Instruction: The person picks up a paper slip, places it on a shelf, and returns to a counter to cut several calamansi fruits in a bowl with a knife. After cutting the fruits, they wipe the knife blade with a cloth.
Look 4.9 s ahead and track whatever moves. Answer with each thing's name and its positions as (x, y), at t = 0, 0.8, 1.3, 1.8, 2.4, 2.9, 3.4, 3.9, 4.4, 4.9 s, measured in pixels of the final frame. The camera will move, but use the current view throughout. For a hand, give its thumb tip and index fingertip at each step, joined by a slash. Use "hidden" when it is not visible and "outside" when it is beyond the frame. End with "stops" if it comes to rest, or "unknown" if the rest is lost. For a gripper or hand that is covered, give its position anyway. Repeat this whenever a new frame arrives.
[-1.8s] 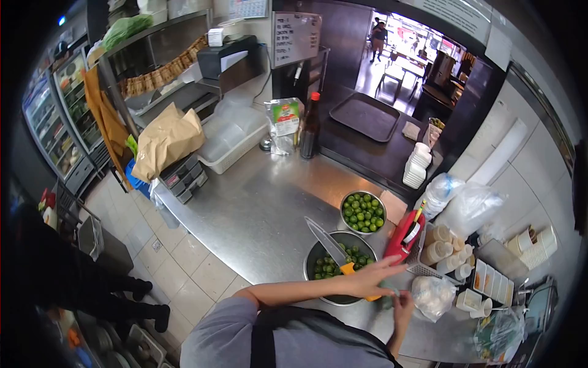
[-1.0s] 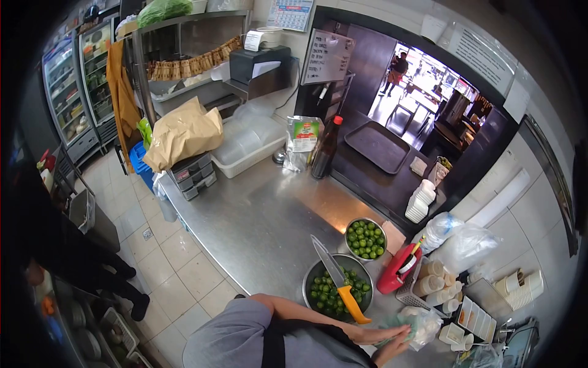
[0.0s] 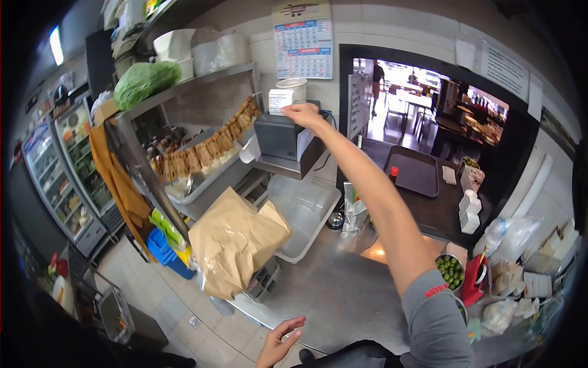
white paper slip: hidden (447, 264) (560, 151) (551, 121) hidden hidden hidden hidden hidden hidden
white paper slip: (280, 101) (411, 289) (439, 310) (449, 321) outside (55, 245) (61, 251) (48, 263) hidden hidden
left hand: (300, 332)/(302, 318) (402, 287)/(392, 279) (432, 314)/(423, 305) (444, 325)/(419, 305) outside (153, 361)/(136, 345) (92, 299)/(76, 295) (58, 280)/(52, 282) (54, 283)/(52, 282) (70, 298)/(71, 303)
right hand: (279, 114)/(282, 112) (468, 262)/(464, 259) (549, 148)/(548, 137) (537, 122)/(544, 110) outside (63, 239)/(51, 238) (63, 246)/(60, 252) (51, 255)/(50, 260) unknown

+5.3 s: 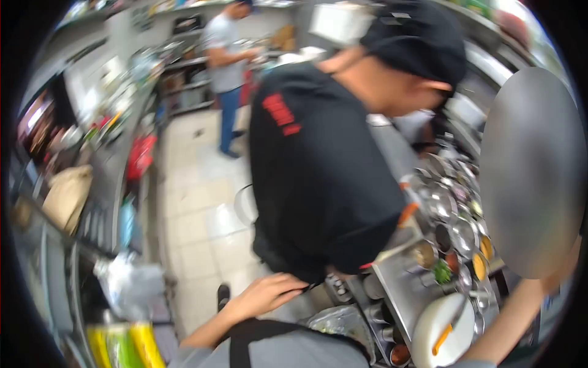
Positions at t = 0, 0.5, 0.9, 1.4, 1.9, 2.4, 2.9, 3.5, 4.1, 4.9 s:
left hand: (298, 294)/(305, 285) (178, 227)/(180, 215) (135, 188)/(136, 182) (128, 134)/(127, 130) (102, 103)/(100, 109) (96, 99)/(95, 103) (98, 96)/(96, 102) (100, 106)/(98, 115) (101, 110)/(96, 111) (100, 109)/(96, 110)
right hand: (570, 177)/(574, 163) (146, 142)/(139, 125) (113, 46)/(110, 42) (130, 70)/(126, 67) (110, 114)/(105, 111) (111, 102)/(103, 102) (114, 94)/(104, 96) (113, 101)/(102, 98) (116, 117)/(114, 116) (116, 116)/(113, 115)

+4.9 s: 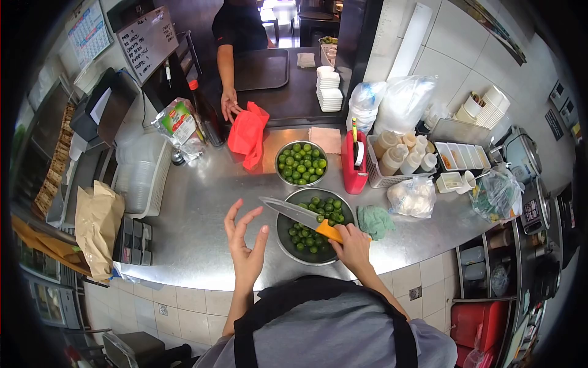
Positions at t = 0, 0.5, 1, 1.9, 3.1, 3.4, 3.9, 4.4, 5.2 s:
knife with orange handle: (311, 220) (308, 219) (308, 219) (306, 218) (328, 215) (328, 213) (330, 200) (322, 211) (313, 238)
red fabric bag: (248, 134) (248, 133) (235, 131) (184, 195) (190, 193) stops
green calamansi fruit: hidden hidden hidden hidden hidden hidden (299, 227) (304, 220) (314, 226)
left hand: (266, 228)/(260, 211) (239, 135)/(212, 126) (221, 129)/(219, 129) (203, 179)/(188, 174) (307, 237)/(300, 230) (305, 240)/(300, 233) (300, 232)/(297, 223) (300, 225)/(301, 213) (305, 229)/(310, 220)
right hand: (331, 241)/(337, 228) (333, 244)/(339, 222) (337, 236)/(343, 219) (331, 240)/(339, 222) (341, 243)/(347, 215) (341, 244)/(344, 224) (342, 235)/(350, 227) (339, 235)/(349, 231) (323, 252)/(346, 244)

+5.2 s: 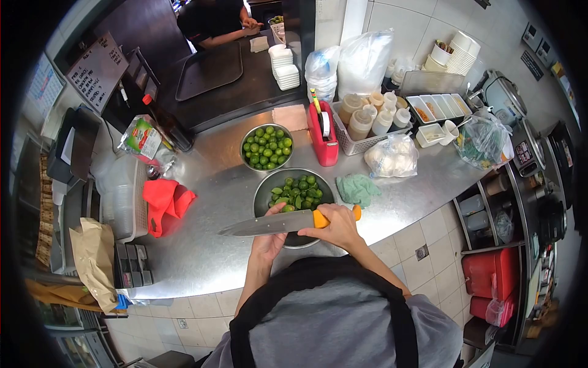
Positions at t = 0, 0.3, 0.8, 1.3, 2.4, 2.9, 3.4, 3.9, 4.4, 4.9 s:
knife with orange handle: (289, 221) (287, 226) (287, 229) (296, 208) (304, 192) (287, 226) (293, 220) (294, 221) (299, 213) (299, 210)
green calamansi fruit: (288, 209) (290, 210) (296, 212) (277, 187) hidden hidden hidden hidden hidden hidden
green calamansi fruit: hidden hidden hidden hidden (287, 198) (288, 206) (291, 207) (286, 209) (287, 209) (282, 156)
left hand: (278, 214)/(283, 203) (280, 214)/(286, 204) (284, 217)/(290, 208) (270, 190)/(271, 184) (282, 202)/(284, 193) (283, 211)/(287, 198) (282, 212)/(286, 202) (278, 213)/(281, 203) (276, 212)/(281, 204) (286, 163)/(284, 153)
right hand: (300, 234)/(324, 221) (297, 238)/(322, 223) (303, 237)/(323, 217) (312, 219)/(330, 217) (315, 212)/(329, 211) (299, 237)/(322, 222) (302, 231)/(326, 218) (305, 232)/(324, 213) (310, 224)/(330, 210) (313, 220)/(331, 224)

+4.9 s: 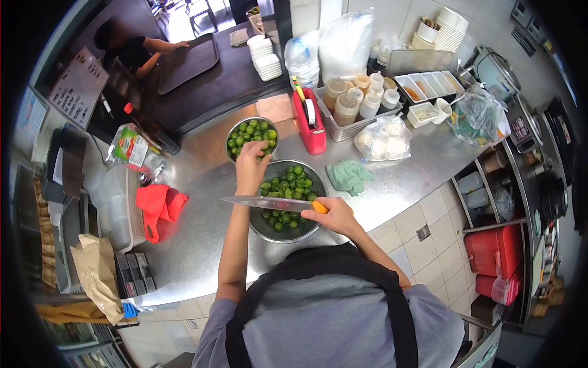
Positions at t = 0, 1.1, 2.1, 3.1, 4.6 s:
knife with orange handle: (287, 204) (285, 208) (280, 201) (280, 220) (283, 215)
left hand: (270, 156)/(268, 146) (268, 206)/(270, 193) (276, 209)/(268, 204) (273, 211)/(277, 203) (268, 210)/(268, 203)
right hand: (301, 214)/(322, 215) (294, 222)/(320, 210) (292, 210)/(300, 231) (291, 231)/(314, 213) (295, 225)/(318, 208)

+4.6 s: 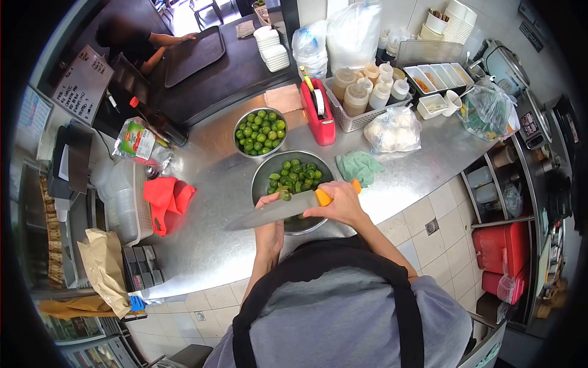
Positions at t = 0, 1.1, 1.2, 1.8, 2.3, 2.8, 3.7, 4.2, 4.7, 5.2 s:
knife with orange handle: (292, 206) (293, 189) (293, 189) (293, 196) (285, 206) (284, 203) (289, 194) (291, 204) stops
green calamansi fruit: (285, 196) (277, 142) hidden hidden hidden hidden hidden hidden hidden hidden
green calamansi fruit: hidden hidden hidden (277, 180) (285, 194) (280, 194) (284, 203) (284, 195) (281, 197) (289, 199)
left hand: (277, 201)/(277, 194) (281, 155)/(281, 152) (285, 165)/(285, 160) (275, 186)/(273, 173) (277, 200)/(278, 190) (284, 204)/(275, 194) (285, 205)/(279, 196) (281, 202)/(277, 195) (274, 202)/(272, 195) (279, 204)/(279, 196)
right hand: (304, 217)/(327, 199) (312, 201)/(329, 212) (312, 201)/(330, 212) (306, 208)/(329, 204) (295, 218)/(321, 203) (292, 216)/(315, 211) (300, 206)/(323, 206) (300, 216)/(323, 205) (302, 216)/(326, 202) (306, 214)/(329, 200)

